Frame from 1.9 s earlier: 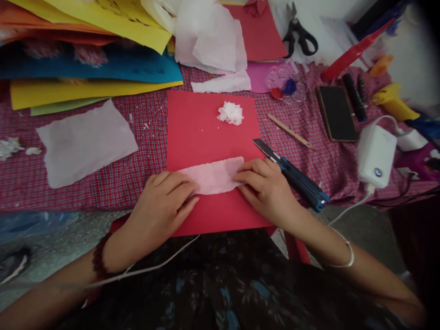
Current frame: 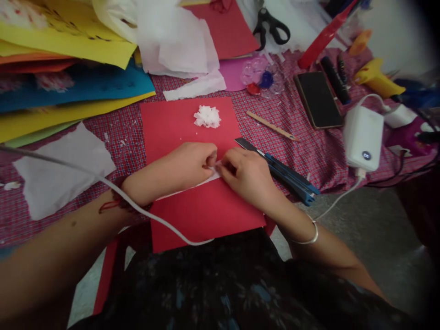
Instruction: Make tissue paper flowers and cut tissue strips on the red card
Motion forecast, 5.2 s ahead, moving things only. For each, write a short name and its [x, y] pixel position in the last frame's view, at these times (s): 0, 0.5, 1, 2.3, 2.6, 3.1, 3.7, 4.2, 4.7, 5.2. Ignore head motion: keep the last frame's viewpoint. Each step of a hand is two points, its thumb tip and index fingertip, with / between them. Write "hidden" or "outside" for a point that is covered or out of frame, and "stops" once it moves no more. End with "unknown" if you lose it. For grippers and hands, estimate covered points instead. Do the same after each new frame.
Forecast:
pale pink tissue strip: [196, 183] [213, 172] [211, 175] [209, 179] [204, 181] [201, 181] [198, 183] [196, 182] [195, 186] [195, 181]
blue and black utility knife: [282, 172] [271, 164] [270, 164] [256, 165] [256, 168] [263, 182] [261, 177] [247, 172] [250, 185] [251, 184]
left hand: [209, 166]/[208, 168] [215, 170]/[217, 176] [214, 167]/[221, 168] [231, 154]/[233, 140] [233, 157]/[243, 137] [233, 155]/[244, 135] [226, 162]/[236, 146] [228, 164]/[237, 147] [224, 164]/[239, 149] [214, 164]/[225, 141]
right hand: [222, 165]/[224, 170] [259, 172]/[256, 158] [285, 173]/[272, 157] [266, 166]/[250, 159] [267, 169]/[251, 162] [278, 188]/[267, 174] [276, 183]/[261, 169] [261, 175]/[244, 166] [261, 191]/[245, 178] [264, 192]/[248, 179]

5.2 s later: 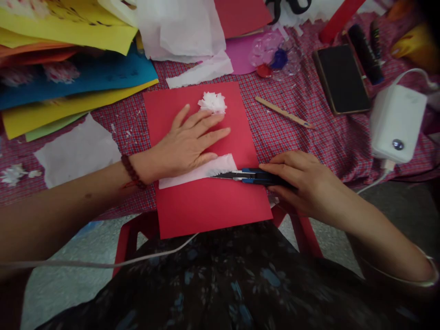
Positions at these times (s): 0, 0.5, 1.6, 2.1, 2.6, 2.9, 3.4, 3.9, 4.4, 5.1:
blue and black utility knife: [258, 176] [251, 170] [249, 174] [243, 171] [242, 176] [244, 178] [243, 176] [234, 174] [239, 188] [242, 184]
left hand: [218, 155]/[230, 130] [216, 157]/[230, 137] [204, 160]/[214, 134] [201, 163]/[212, 140] [201, 163]/[213, 141] [201, 163]/[210, 136] [195, 168]/[207, 145] stops
right hand: [271, 184]/[254, 170] [260, 173]/[242, 163] [258, 185]/[242, 172] [246, 178]/[230, 168] [242, 185]/[229, 175] [249, 188]/[231, 178] [244, 184]/[229, 175] [226, 178]/[209, 172] [232, 195]/[215, 184] [233, 189]/[220, 181]

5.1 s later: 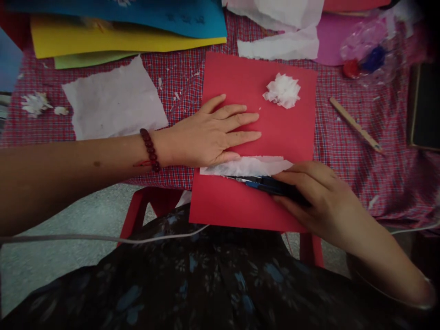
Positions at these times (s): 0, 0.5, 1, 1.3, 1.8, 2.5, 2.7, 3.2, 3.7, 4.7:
pale pink tissue strip: [245, 167] [240, 164] [240, 166] [262, 166] [237, 125] [240, 134] [263, 65] [225, 91] stops
blue and black utility knife: [267, 185] [253, 180] [330, 178] [329, 165] [338, 169] [348, 175] stops
pale pink tissue sheet: [280, 12] [280, 12] [280, 12] [280, 12] [280, 12] [280, 12] [280, 12] [280, 12] outside [75, 132]
left hand: [238, 156]/[258, 135] [236, 156]/[258, 136] [244, 145]/[255, 124] [254, 172]/[255, 155] [258, 134]/[248, 133] [246, 147]/[254, 120] [250, 60]/[255, 50] [227, 49]/[217, 53] outside [25, 154]/outside
right hand: [277, 192]/[269, 180] [261, 190]/[252, 175] [334, 198]/[343, 180] [342, 186]/[346, 170] [351, 180]/[347, 164] [298, 116]/[302, 122] [304, 57]/[315, 59] [330, 33]/[323, 31] [317, 52]/[302, 53] [241, 45]/[227, 49]

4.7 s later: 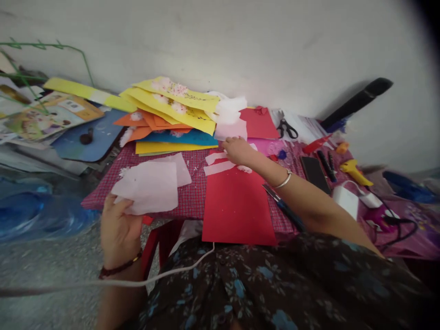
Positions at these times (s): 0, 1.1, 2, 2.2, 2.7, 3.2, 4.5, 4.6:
pale pink tissue sheet: [148, 187] [231, 209] [240, 204] [239, 211] [240, 212] [237, 208] [234, 209] [233, 209]
left hand: [139, 197]/[128, 188] [225, 218]/[222, 208] unknown
right hand: [226, 153]/[220, 152] [250, 218]/[252, 195] [266, 212]/[259, 210] [271, 218]/[261, 211] [269, 231]/[264, 222] [267, 216]/[263, 220] [263, 205]/[261, 207] [262, 207]/[261, 206]

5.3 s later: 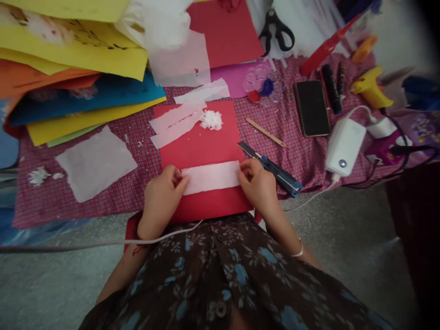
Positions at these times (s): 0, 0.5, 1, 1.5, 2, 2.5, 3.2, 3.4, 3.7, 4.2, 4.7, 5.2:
blue and black utility knife: [272, 170] [272, 170] [272, 170] [265, 163] [276, 164] [272, 171] [274, 171] [278, 170] [272, 173] [262, 176] [259, 181] [261, 187]
pale pink tissue sheet: [210, 177] [221, 177] [223, 180] [221, 178] [220, 178] [219, 180] [220, 179] [222, 179] [222, 180] [220, 181] [219, 179] [215, 184]
left hand: [185, 177]/[180, 179] [225, 163]/[222, 164] [235, 164]/[238, 160] [232, 161]/[231, 164] [228, 166]/[242, 156] [230, 163]/[242, 151] [234, 161]/[233, 164] [235, 163]/[235, 166] [236, 162]/[232, 166] [237, 163]/[236, 166] [240, 156]/[240, 150] [245, 166]/[257, 144]
right hand: [239, 171]/[239, 168] [239, 171]/[237, 165] [240, 175]/[236, 163] [268, 174]/[269, 158] [281, 176]/[277, 161] [283, 181]/[274, 167] [285, 181]/[276, 167] [288, 180]/[279, 166] [284, 183]/[273, 169] [273, 181]/[259, 171] [270, 186]/[258, 176] [275, 194]/[262, 182]

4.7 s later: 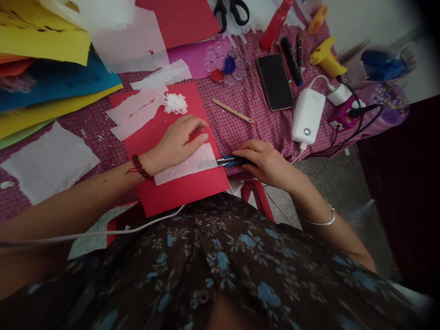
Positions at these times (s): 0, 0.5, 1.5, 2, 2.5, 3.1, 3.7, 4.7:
blue and black utility knife: [234, 161] [236, 166] [235, 161] [240, 162] [232, 161] [230, 171] [226, 167] [220, 173]
left hand: [207, 137]/[208, 132] [218, 148]/[226, 124] [220, 148]/[224, 125] [219, 144]/[223, 124] [219, 144]/[223, 124] [220, 146]/[225, 126] [197, 153]/[205, 134] [197, 153]/[204, 131]
right hand: [243, 163]/[230, 156] [248, 170]/[235, 161] [247, 164]/[235, 154] [248, 164]/[234, 156] [241, 164]/[229, 155] [237, 175]/[224, 165] [234, 171]/[223, 161] [228, 178]/[217, 168]

